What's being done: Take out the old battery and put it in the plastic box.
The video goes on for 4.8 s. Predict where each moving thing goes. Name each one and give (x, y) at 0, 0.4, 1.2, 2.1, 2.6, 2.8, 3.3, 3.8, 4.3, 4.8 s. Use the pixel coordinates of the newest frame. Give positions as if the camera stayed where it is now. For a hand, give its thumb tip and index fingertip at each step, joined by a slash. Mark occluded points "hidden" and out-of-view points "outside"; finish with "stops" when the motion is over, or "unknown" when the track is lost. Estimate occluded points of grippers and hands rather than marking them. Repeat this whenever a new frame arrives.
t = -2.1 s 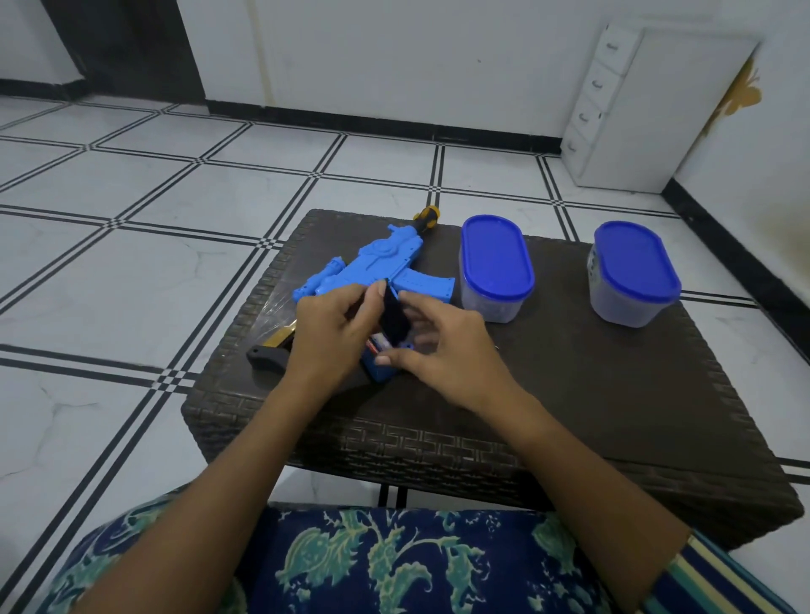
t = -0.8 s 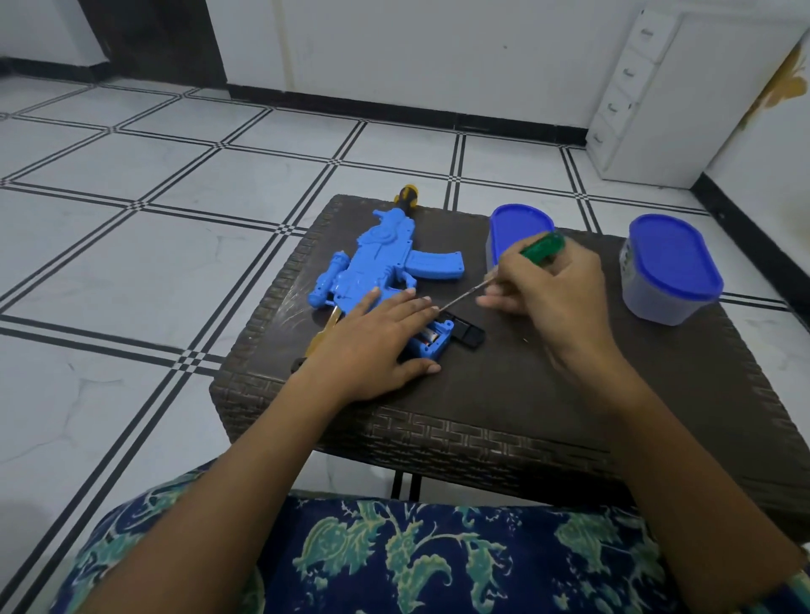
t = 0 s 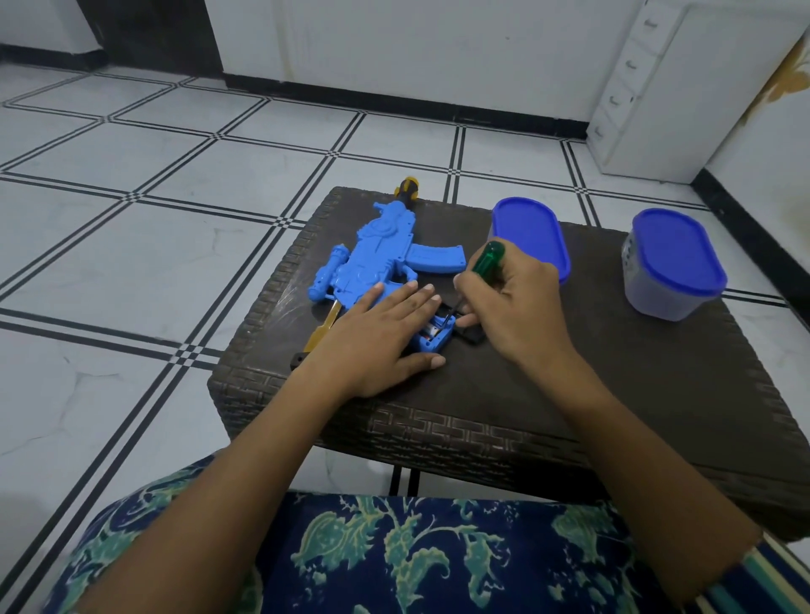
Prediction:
green-handled screwdriver: (481, 271) (455, 276) (480, 265) (506, 262) (516, 260) (515, 261) (493, 265) (522, 256) (464, 285) (512, 291)
white battery: (433, 329) (433, 329) (433, 329) (419, 319) (425, 320) (427, 320) (434, 321) (438, 297) (443, 273) (486, 300)
left hand: (444, 352)/(441, 286) (444, 352)/(444, 292) (445, 348)/(441, 287) (434, 326)/(425, 291) (440, 325)/(418, 313) (430, 310)/(414, 318) (442, 326)/(442, 296) (451, 309)/(442, 312) (420, 255)/(438, 261) (447, 310)/(441, 275)
right hand: (465, 272)/(477, 282) (439, 278)/(459, 293) (464, 269)/(475, 277) (486, 261)/(488, 268) (496, 256)/(500, 264) (495, 258)/(497, 265) (474, 268)/(475, 269) (500, 250)/(501, 256) (440, 286)/(466, 302) (487, 300)/(533, 314)

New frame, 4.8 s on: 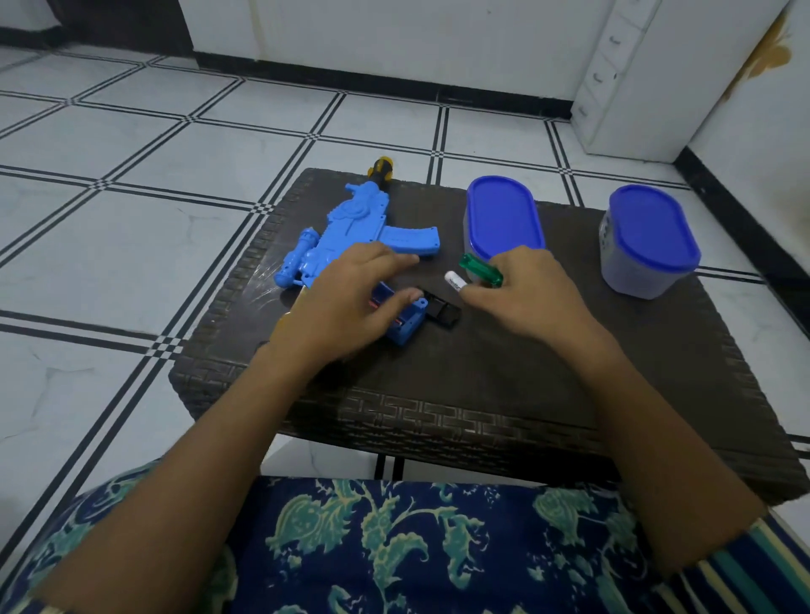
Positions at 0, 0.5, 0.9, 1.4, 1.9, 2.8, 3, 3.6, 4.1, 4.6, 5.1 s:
green-handled screwdriver: (485, 271) (499, 233) (464, 252) (462, 247) (454, 249) (433, 250) (439, 246) (470, 250) (466, 245) (435, 256) (475, 255)
white battery: (456, 281) (465, 316) stops
left hand: (418, 292)/(412, 256) (417, 332)/(414, 273) (416, 331)/(415, 268) (417, 330)/(416, 270) (417, 331)/(415, 271) (417, 334)/(416, 272) (416, 333)/(415, 271) (416, 324)/(414, 272) (417, 337)/(412, 272) (418, 332)/(418, 274) (414, 320)/(411, 273)
right hand: (460, 281)/(506, 294) (472, 233)/(465, 272) (436, 249)/(439, 281) (437, 248)/(434, 281) (427, 248)/(432, 280) (408, 251)/(426, 288) (413, 249)/(424, 284) (441, 251)/(430, 276) (440, 247)/(428, 279) (404, 263)/(406, 296) (444, 251)/(433, 275)

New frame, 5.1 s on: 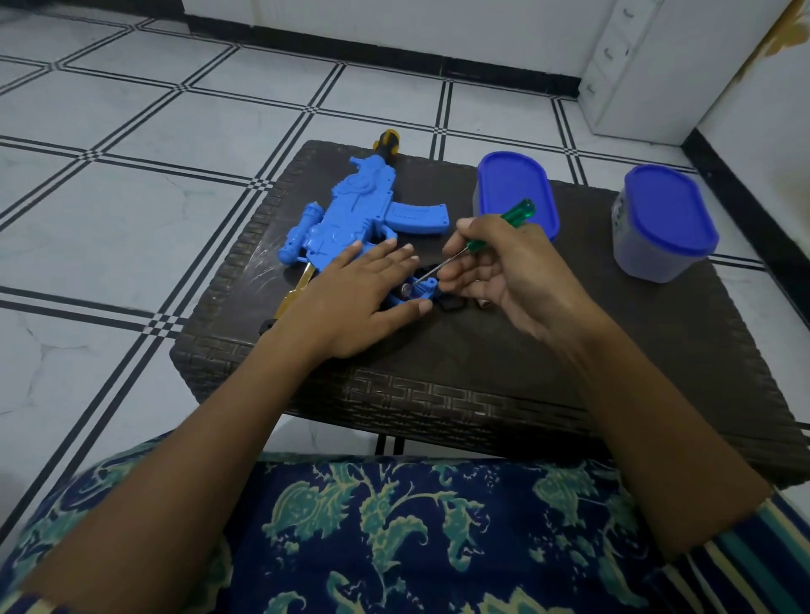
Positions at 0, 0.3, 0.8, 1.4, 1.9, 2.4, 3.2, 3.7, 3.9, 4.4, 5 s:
blue toy gun: (352, 213) (352, 213) (352, 213) (355, 211) (355, 212) (371, 148) (350, 212) (353, 204) (358, 200) stops
green-handled screwdriver: (491, 233) (496, 228) (456, 258) (481, 273) (416, 291) (415, 270) (385, 307) (400, 321) stops
red battery: (406, 290) (422, 286) (444, 282) (464, 277) (473, 282) (482, 287) stops
left hand: (425, 300)/(421, 252) (414, 278)/(416, 260) (416, 222)/(447, 253) (378, 260)/(362, 229) (358, 289)/(315, 227) (318, 254)/(301, 178) (329, 265)/(306, 214) (348, 278)/(364, 268) (362, 270)/(361, 278) (357, 273)/(364, 277) (360, 285)/(381, 289)
right hand: (459, 228)/(446, 254) (468, 214)/(453, 242) (418, 264)/(433, 255) (484, 289)/(469, 273) (382, 313)/(398, 289) (365, 305)/(398, 267) (379, 313)/(372, 295) (378, 311)/(392, 308) (405, 315)/(392, 312) (396, 314)/(390, 308) (398, 318)/(392, 306)

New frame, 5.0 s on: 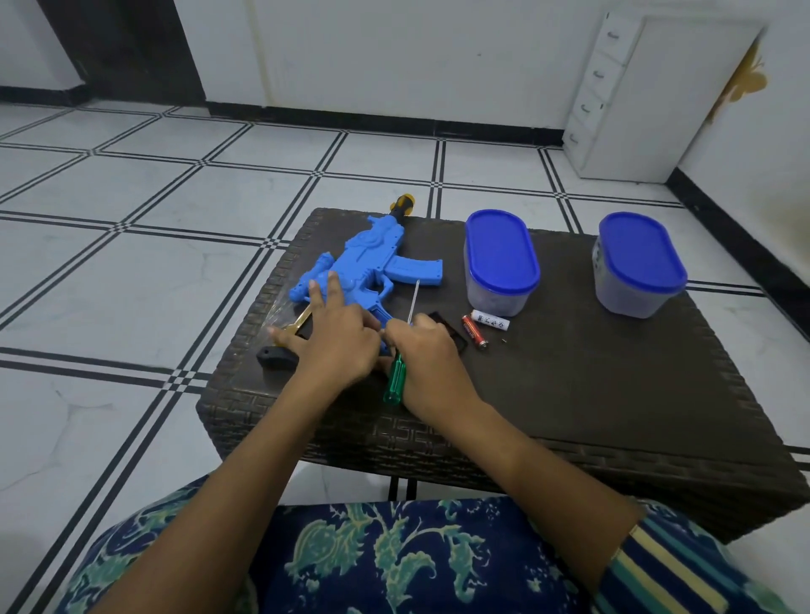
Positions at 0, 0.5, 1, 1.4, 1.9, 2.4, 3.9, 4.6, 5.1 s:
blue toy gun: (362, 261) (363, 260) (362, 262) (364, 261) (363, 260) (361, 260) (355, 267) (362, 284) (362, 284)
green-handled screwdriver: (399, 367) (396, 370) (401, 360) (400, 335) (392, 337) (378, 335) (525, 354) (491, 356) (491, 356)
white battery: hidden hidden (374, 328) (378, 323) (372, 326) (368, 321) (462, 331) stops
blue oval lid: (642, 252) (642, 252) (642, 252) (642, 252) (642, 252) (642, 252) (642, 252) (642, 252) (662, 250)
left hand: (363, 336)/(383, 338) (368, 331)/(369, 332) (348, 323)/(372, 317) (347, 356)/(383, 324) (351, 319)/(374, 300) (346, 319)/(368, 300) (404, 337)/(420, 298) (557, 314)/(566, 299) (645, 286)/(629, 278)
right hand: (399, 364)/(393, 353) (405, 372)/(396, 359) (371, 359)/(396, 348) (358, 337)/(398, 330) (362, 343)/(389, 328) (363, 333)/(376, 321) (523, 367)/(532, 354) (612, 304)/(694, 272) (615, 303)/(662, 277)

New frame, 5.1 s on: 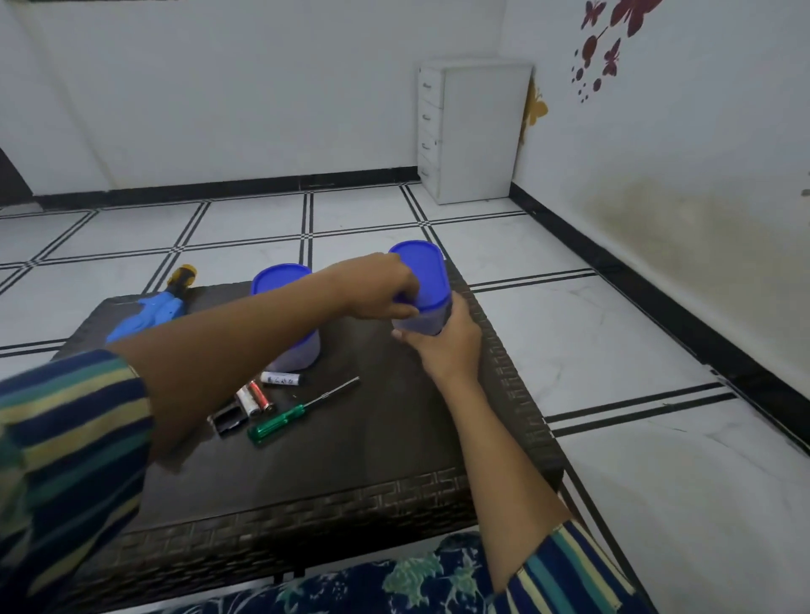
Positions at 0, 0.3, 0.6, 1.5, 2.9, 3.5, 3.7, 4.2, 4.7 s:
white battery: (281, 379) (281, 379) (281, 379) (281, 379) (262, 391) (415, 309) (407, 317) (392, 341) hidden
red battery: (259, 395) (259, 395) (259, 395) (259, 395) hidden (406, 310) (394, 330) hidden hidden
white battery: (247, 400) (247, 400) (247, 400) (247, 400) (212, 395) (376, 296) hidden hidden hidden
blue oval lid: (423, 272) (421, 274) (396, 242) (254, 311) (254, 311) (254, 311) (254, 311) (296, 315) (376, 287)
clear plastic box: (423, 317) (432, 316) (407, 305) (383, 306) (383, 306) (383, 306) (383, 306) (386, 316) (388, 350)
left hand: (414, 308)/(406, 303) (416, 319)/(404, 306) (391, 267)/(363, 262) (191, 323)/(192, 330) (213, 401)/(199, 398) (379, 297)/(373, 293) (390, 312)/(380, 298) (268, 340)/(276, 321) (363, 296)/(359, 317)
right hand: (395, 330)/(433, 295) (384, 335)/(436, 301) (382, 341)/(434, 312) (306, 342)/(340, 309) (250, 391)/(255, 389) (405, 307)/(419, 303) (400, 310)/(412, 312) (417, 310)/(423, 302) (413, 281)/(405, 300)

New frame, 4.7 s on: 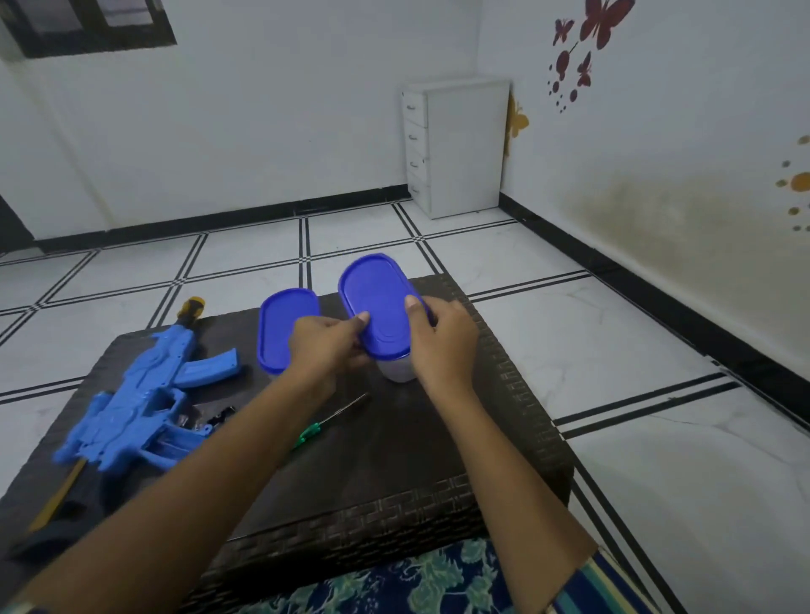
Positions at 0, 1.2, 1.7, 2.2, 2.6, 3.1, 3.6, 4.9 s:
blue oval lid: (380, 304) (392, 317) (394, 319) (390, 319) (390, 319) (390, 319) (390, 319) hidden
blue oval lid: (286, 325) (286, 325) (286, 325) (289, 331) (289, 333) (288, 324) (271, 311) (361, 301)
left hand: (367, 313)/(365, 333) (383, 291)/(379, 270) (381, 286)/(381, 275) (280, 277)/(265, 298) (316, 275)/(298, 296) (311, 260)/(300, 286) (276, 235)/(277, 271) (306, 364)/(289, 350)
right hand: (414, 295)/(408, 314) (424, 311)/(423, 309) (431, 312)/(426, 312) (260, 367)/(302, 340) (261, 364)/(304, 334) (254, 365)/(322, 304) (251, 370)/(297, 334) (324, 349)/(348, 305)

